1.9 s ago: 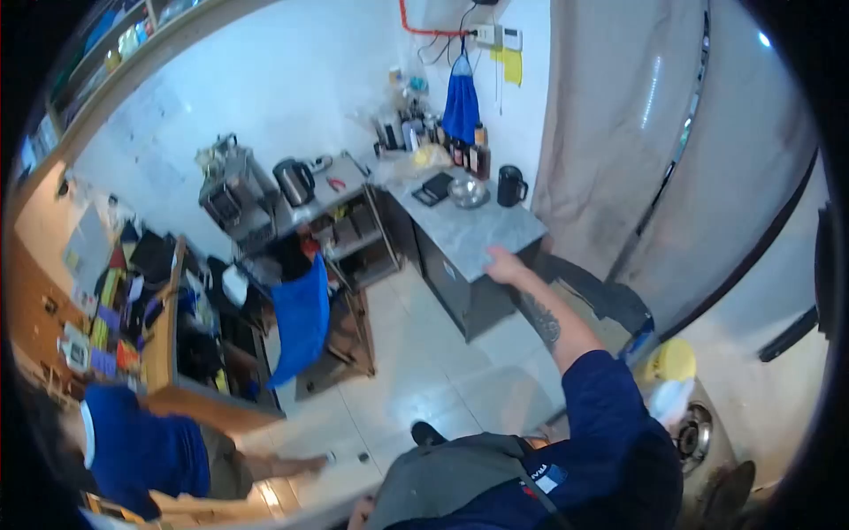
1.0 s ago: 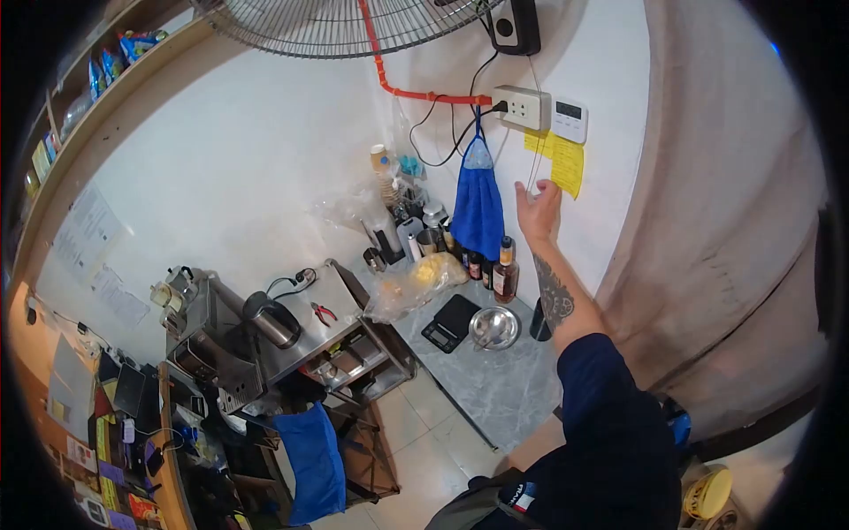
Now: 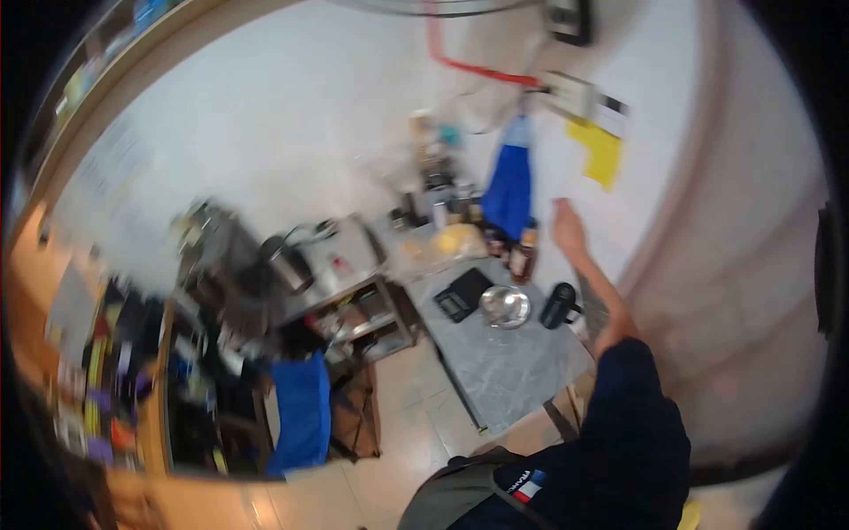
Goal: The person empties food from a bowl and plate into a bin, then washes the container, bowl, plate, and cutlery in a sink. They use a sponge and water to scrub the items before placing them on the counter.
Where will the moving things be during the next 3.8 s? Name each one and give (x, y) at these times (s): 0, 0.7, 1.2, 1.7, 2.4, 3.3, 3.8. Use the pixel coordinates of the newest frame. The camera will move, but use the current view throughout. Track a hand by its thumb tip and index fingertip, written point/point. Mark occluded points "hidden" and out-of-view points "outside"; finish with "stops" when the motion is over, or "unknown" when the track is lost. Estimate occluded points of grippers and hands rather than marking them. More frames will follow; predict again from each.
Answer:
left hand: (360, 515)/(365, 516) outside unknown
right hand: (561, 211)/(560, 202) (401, 519)/(392, 515) unknown

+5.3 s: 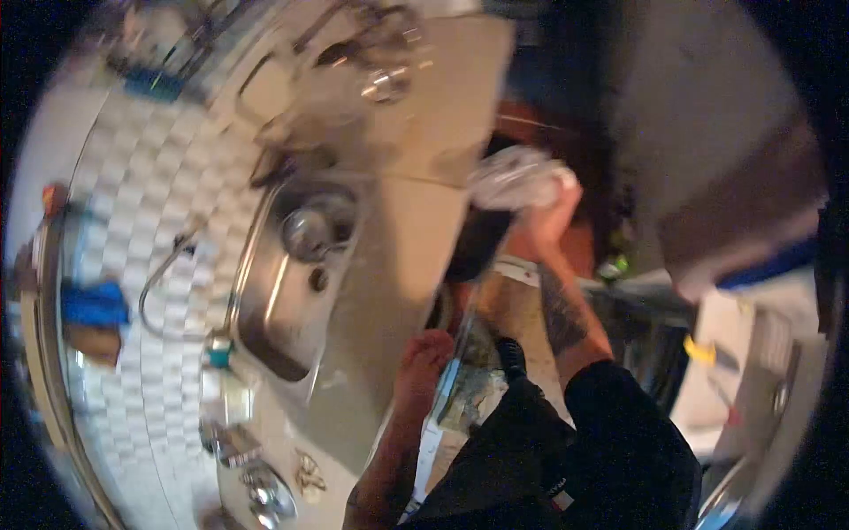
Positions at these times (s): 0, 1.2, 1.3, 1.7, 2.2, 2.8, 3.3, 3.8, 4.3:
white plastic container: (231, 395) (231, 395) (231, 395) (240, 371) (298, 339) (303, 332) (275, 340) (278, 339) (238, 384)
yellow and green sponge: (226, 394) (226, 394) (226, 394) (239, 367) (301, 340) (290, 339) (279, 339) (292, 337) (253, 388)
left hand: (435, 351)/(439, 338) (195, 445)/(194, 440) (200, 424)/(198, 419) (251, 388)/(249, 378) (311, 354)/(311, 349) (321, 334)/(319, 334) (259, 332)/(258, 328) (305, 352)/(307, 351) (263, 408)/(262, 408)
right hand: (535, 195)/(551, 177) (303, 240)/(295, 229) (253, 261)/(239, 246) (203, 239)/(189, 228) (272, 312)/(270, 298) (283, 335)/(291, 332) (295, 389)/(291, 386) (309, 325)/(288, 318) (249, 338)/(256, 340)

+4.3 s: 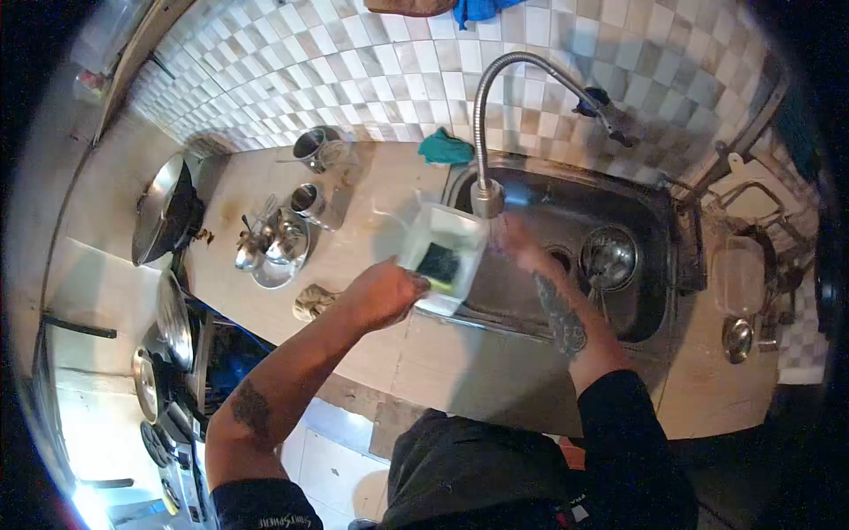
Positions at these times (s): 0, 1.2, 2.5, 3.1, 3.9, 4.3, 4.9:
white plastic container: (443, 254) (395, 221) stops
yellow and green sponge: (438, 265) (398, 224) (456, 250) (513, 249) (528, 264) (481, 238) (382, 190)
steel cup: (306, 199) (306, 212) (476, 263) (499, 273) (535, 269) (519, 284) (588, 224)
steel cup: hidden hidden (324, 266) (324, 266) (324, 266) (324, 266) (393, 271)
left hand: (420, 295)/(416, 290) (313, 231)/(305, 223) (453, 243)/(449, 228) (506, 240)/(520, 247) (542, 288)/(540, 273) (509, 275)/(508, 271) (390, 192)/(382, 183)
right hand: (492, 222)/(490, 229) (482, 251)/(482, 242) (505, 260)/(481, 253) (505, 309)/(509, 270) (560, 264)/(556, 268) (529, 292)/(531, 274) (309, 286)/(303, 254)

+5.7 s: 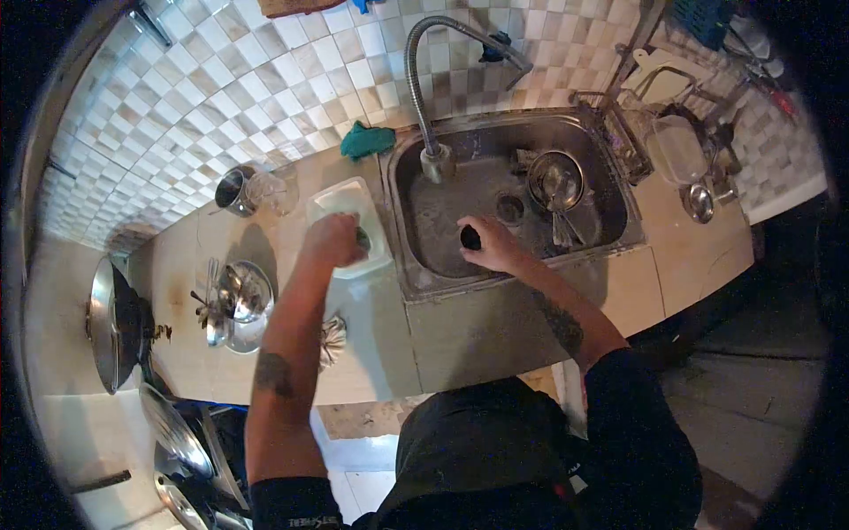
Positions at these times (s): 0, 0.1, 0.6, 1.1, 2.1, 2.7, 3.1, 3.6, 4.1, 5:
yellow and green sponge: (361, 240) (358, 239) (498, 195) (494, 203) (469, 245) (483, 244) (463, 242) (512, 190) (485, 196) hidden
steel cup: (474, 237) (477, 235) (532, 201) (545, 187) (527, 192) (558, 175) stops
steel cup: hidden hidden hidden hidden hidden hidden (531, 209) (536, 202) (519, 214) (530, 228)
steel cup: hidden hidden hidden hidden hidden hidden (540, 202) hidden hidden (511, 213)
left hand: (361, 249)/(351, 232) (365, 242)/(352, 228) (505, 215)/(495, 193) (501, 201)/(478, 203) (472, 230)/(467, 217) (487, 259)/(478, 223) (467, 257)/(455, 227) (524, 214)/(523, 185) (494, 202)/(494, 193) (516, 256)/(516, 234)
right hand: (464, 248)/(466, 221) (467, 244)/(469, 221) (503, 204)/(496, 202) (525, 206)/(522, 187) (493, 210)/(488, 191) (494, 240)/(491, 250) (548, 208)/(547, 200) (498, 224)/(502, 195) (513, 222)/(498, 207) (514, 224)/(509, 232)

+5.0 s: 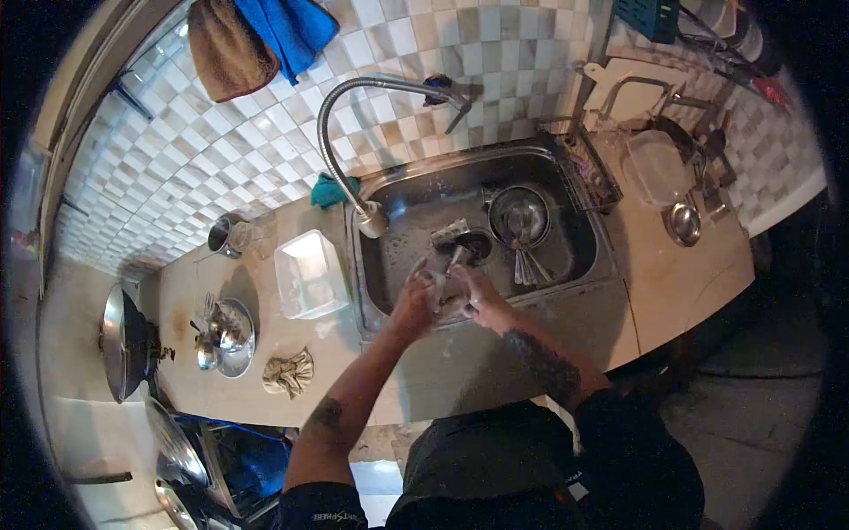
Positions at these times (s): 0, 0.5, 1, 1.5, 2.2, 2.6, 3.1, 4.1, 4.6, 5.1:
yellow and green sponge: hidden hidden (296, 258) (324, 286) hidden hidden (331, 272) hidden hidden hidden
steel cup: (442, 281) (446, 282) (416, 221) stops
steel cup: (459, 258) (459, 258) (449, 262) (414, 289) (434, 273) (439, 275) (453, 250) hidden hidden hidden
left hand: (454, 302)/(452, 281) (438, 304)/(439, 287) (288, 266)/(291, 259) (325, 277)/(316, 269) (430, 289)/(434, 273) (431, 284)/(426, 261) (330, 273)/(330, 270) (278, 353)/(274, 337) (194, 371)/(202, 377) (220, 355)/(222, 348)
right hand: (455, 270)/(451, 277) (459, 270)/(463, 264) (440, 258)/(452, 235) (414, 287)/(411, 286) (444, 257)/(444, 259) (451, 278)/(450, 264) (443, 268)/(444, 243) (202, 305)/(206, 291) (225, 320)/(230, 299) (230, 325)/(235, 314)

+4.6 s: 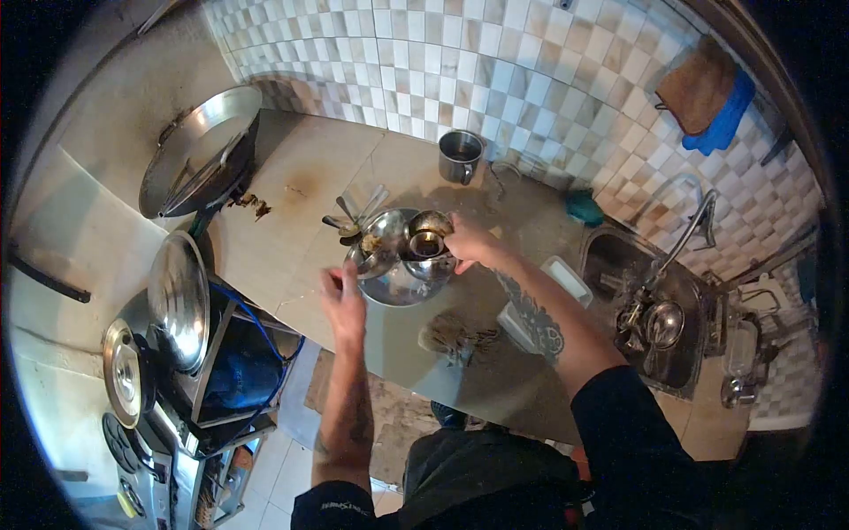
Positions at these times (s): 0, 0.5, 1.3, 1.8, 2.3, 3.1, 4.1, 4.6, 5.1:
steel cup: (612, 282) (612, 282) (612, 282) (612, 282) (612, 282) (638, 281) (640, 290) stops
stack of steel bowls: (428, 245) (443, 262) (620, 298) (624, 329) (621, 327) (605, 331) (620, 328) (616, 331) (620, 337)
left hand: (352, 269)/(352, 280) (430, 279)/(426, 270) (628, 286)/(623, 246) (597, 308)/(614, 286) (621, 304)/(618, 301) (595, 342)/(604, 325) (631, 302)/(628, 287) (623, 308)/(619, 300) (605, 274)/(608, 255)
right hand: (447, 242)/(452, 222) (462, 255)/(459, 244) (626, 305)/(603, 307) (625, 333)/(618, 322) (701, 249)/(708, 247) (636, 292)/(640, 276) (604, 342)/(602, 336) (606, 343)/(604, 343) (622, 307)/(618, 307)

